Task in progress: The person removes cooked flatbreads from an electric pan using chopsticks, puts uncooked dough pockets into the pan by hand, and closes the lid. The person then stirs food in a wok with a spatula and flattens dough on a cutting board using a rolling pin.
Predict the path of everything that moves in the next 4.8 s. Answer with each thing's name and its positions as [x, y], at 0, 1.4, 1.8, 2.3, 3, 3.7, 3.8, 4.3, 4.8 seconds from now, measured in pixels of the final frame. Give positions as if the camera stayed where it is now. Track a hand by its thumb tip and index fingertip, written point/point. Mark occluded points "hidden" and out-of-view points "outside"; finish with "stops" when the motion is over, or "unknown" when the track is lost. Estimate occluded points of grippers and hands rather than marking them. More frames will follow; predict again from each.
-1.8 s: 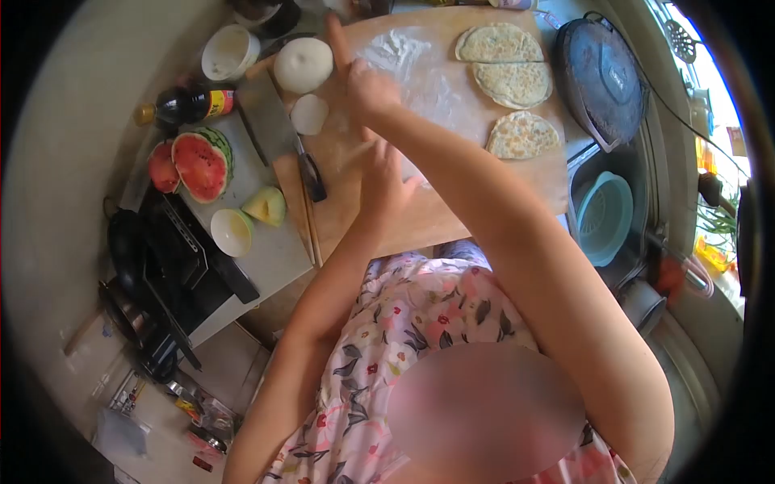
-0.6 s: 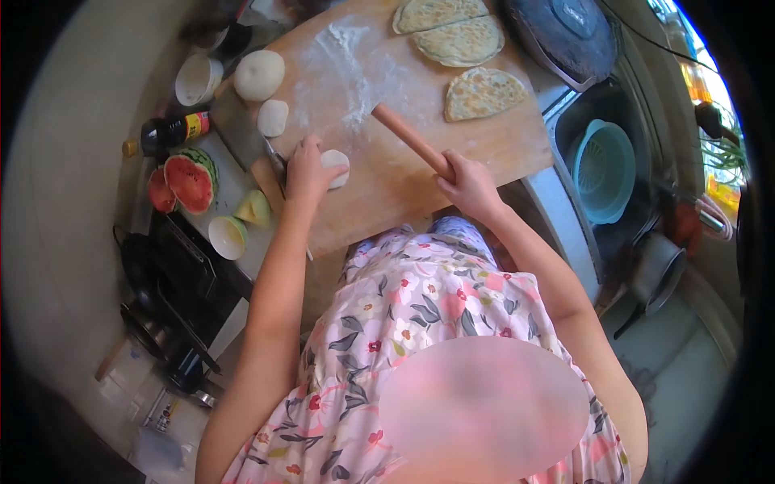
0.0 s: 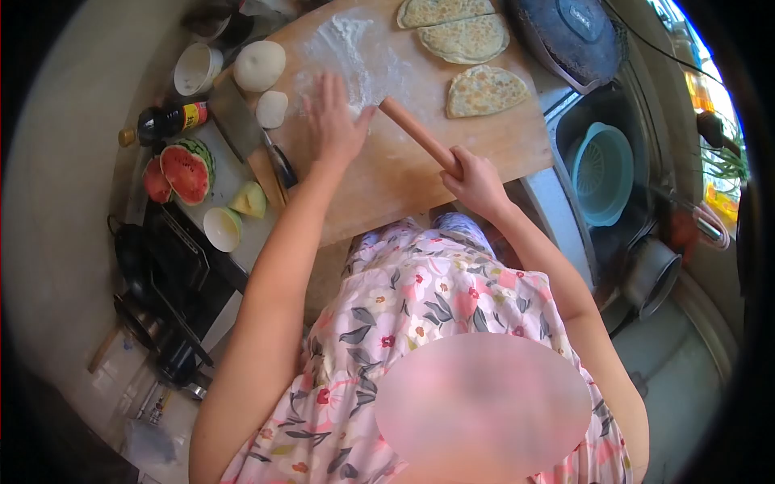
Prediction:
wooden rolling pin: [426, 139] [385, 162] [382, 152] [380, 134] [397, 171] [411, 173] [414, 172] [389, 144] [380, 138]
flattened white dough piece: hidden [342, 110] [359, 136] [360, 132] [378, 149] [402, 104] [366, 133] [363, 136] [367, 140]
left hand: [370, 109]/[338, 78] [347, 114]/[334, 103] [367, 140]/[354, 129] [366, 132]/[354, 132] [368, 144]/[362, 148] [398, 112]/[379, 99] [363, 136]/[345, 125] [373, 135]/[360, 136] [370, 137]/[360, 133]
right hand: [446, 174]/[451, 161] [399, 165]/[384, 154] [364, 113]/[356, 82] [348, 92]/[336, 62] [391, 122]/[381, 92] [418, 148]/[418, 109] [422, 149]/[423, 112] [354, 98]/[346, 67] [351, 98]/[339, 68]

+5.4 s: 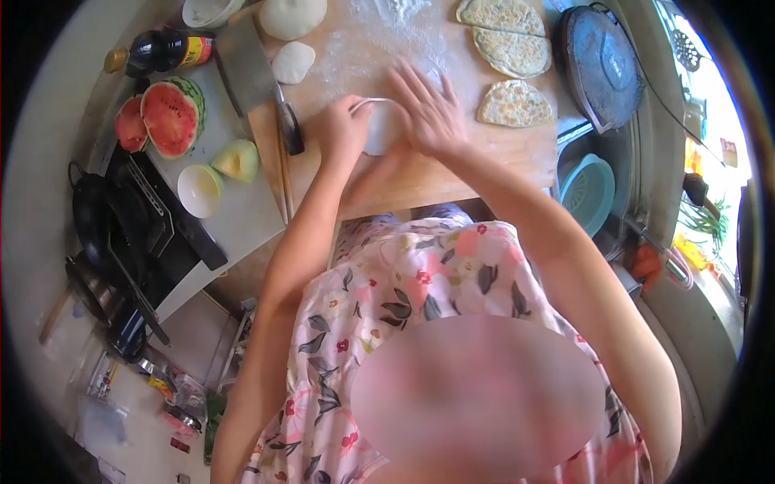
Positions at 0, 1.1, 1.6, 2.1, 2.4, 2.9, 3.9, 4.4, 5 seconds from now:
wooden rolling pin: [395, 157] [392, 148] [390, 144] [394, 153] [401, 168] [398, 167] [392, 156] [388, 150] [440, 193]
flattened white dough piece: [378, 126] [375, 121] [374, 119] [374, 122] [378, 130] [377, 129] [366, 134] [362, 136] [405, 133]
left hand: [367, 108]/[363, 105] [373, 126]/[365, 114] [374, 119]/[366, 111] [375, 125]/[370, 115] [362, 102]/[358, 103] [362, 102]/[357, 101] [361, 112]/[353, 112] [363, 111]/[351, 114] [427, 147]/[421, 105]
right hand: [401, 106]/[396, 71] [392, 99]/[386, 66] [392, 98]/[384, 63] [393, 102]/[384, 67] [406, 121]/[400, 88] [406, 116]/[397, 84] [381, 104]/[374, 72] [360, 103]/[356, 64] [472, 188]/[467, 168]

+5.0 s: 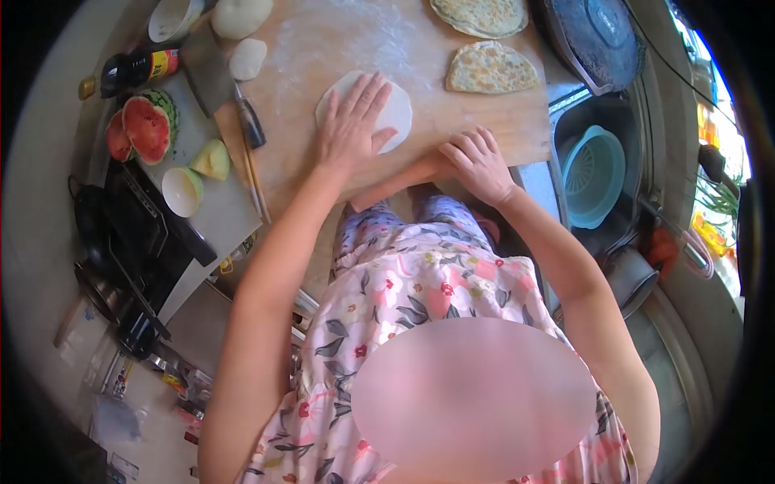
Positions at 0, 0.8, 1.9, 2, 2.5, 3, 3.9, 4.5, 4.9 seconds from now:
wooden rolling pin: [414, 174] [375, 133] [371, 120] [372, 146] [409, 193] [414, 191] [422, 163] [415, 163] [414, 155]
flattened white dough piece: [364, 113] [366, 113] [349, 101] [331, 109] [302, 42] [340, 89] [356, 92] [322, 29] [328, 82]
left hand: [392, 125]/[380, 80] [343, 134]/[316, 102] [341, 94]/[338, 85] [324, 91]/[323, 82] [303, 92]/[295, 77] [378, 101]/[354, 55] [355, 76]/[336, 53] [298, 38]/[286, 52] [344, 79]/[333, 41]
right hand: [452, 166]/[442, 144] [407, 142]/[407, 114] [415, 110]/[404, 100] [428, 128]/[421, 121] [442, 164]/[437, 151] [455, 167]/[449, 157] [467, 162]/[461, 150] [457, 168]/[454, 156] [459, 164]/[456, 150]

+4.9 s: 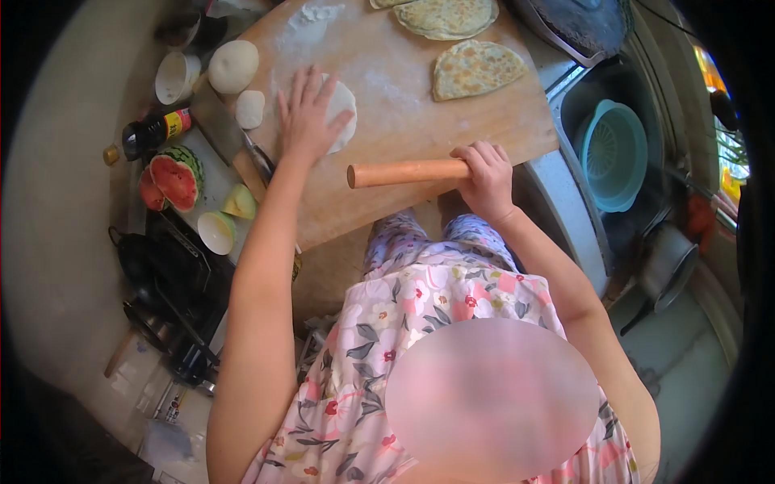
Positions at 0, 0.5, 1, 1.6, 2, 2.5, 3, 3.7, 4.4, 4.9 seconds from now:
wooden rolling pin: [419, 171] [418, 161] [418, 150] [415, 141] [387, 148] [362, 138] [371, 146] [363, 106] [371, 106] [392, 163]
flattened white dough piece: [327, 115] [359, 135] [348, 144] [355, 147] [345, 136] [356, 124] stops
left hand: [343, 109]/[324, 75] [378, 130]/[337, 107] [395, 137]/[372, 100] [345, 128]/[334, 117] [321, 142]/[313, 138] [332, 131]/[301, 110] [364, 167]/[313, 148] [334, 100]/[302, 76] [354, 125]/[299, 104] [381, 170]/[334, 147]
right hand: [465, 171]/[459, 158] [462, 171]/[456, 156] [467, 165]/[457, 149] [462, 164]/[455, 149] [438, 158]/[424, 145] [383, 119]/[369, 86] [404, 145]/[400, 101] [378, 81]/[385, 40] [392, 107]/[393, 65] [414, 161]/[403, 128]

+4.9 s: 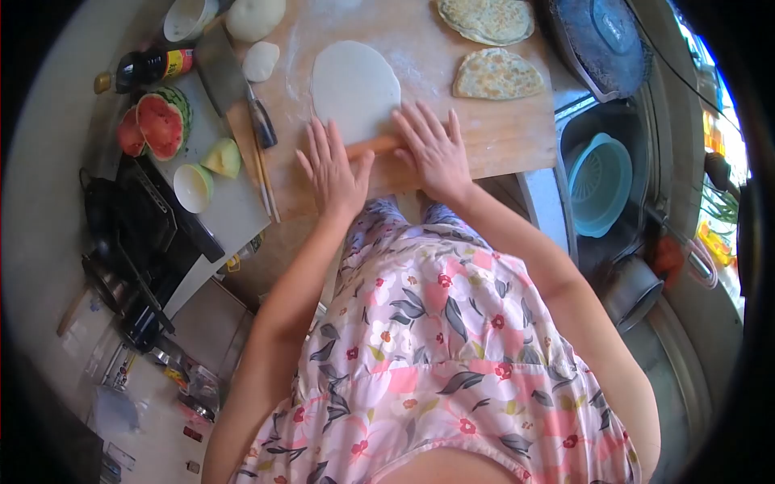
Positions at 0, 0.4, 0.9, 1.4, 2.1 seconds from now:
wooden rolling pin: [380, 145] [399, 175] [356, 96] [352, 65] [369, 40]
flattened white dough piece: [356, 93] [347, 94] [367, 151] [334, 122] [358, 99]
left hand: [368, 150]/[327, 119] [331, 58]/[322, 34] [334, 159]/[342, 145] [314, 143]/[323, 128] [308, 103]/[315, 105]
right hand: [403, 148]/[398, 113] [443, 173]/[443, 164] [396, 131]/[386, 111] [387, 121]/[369, 88] [399, 100]/[405, 89]

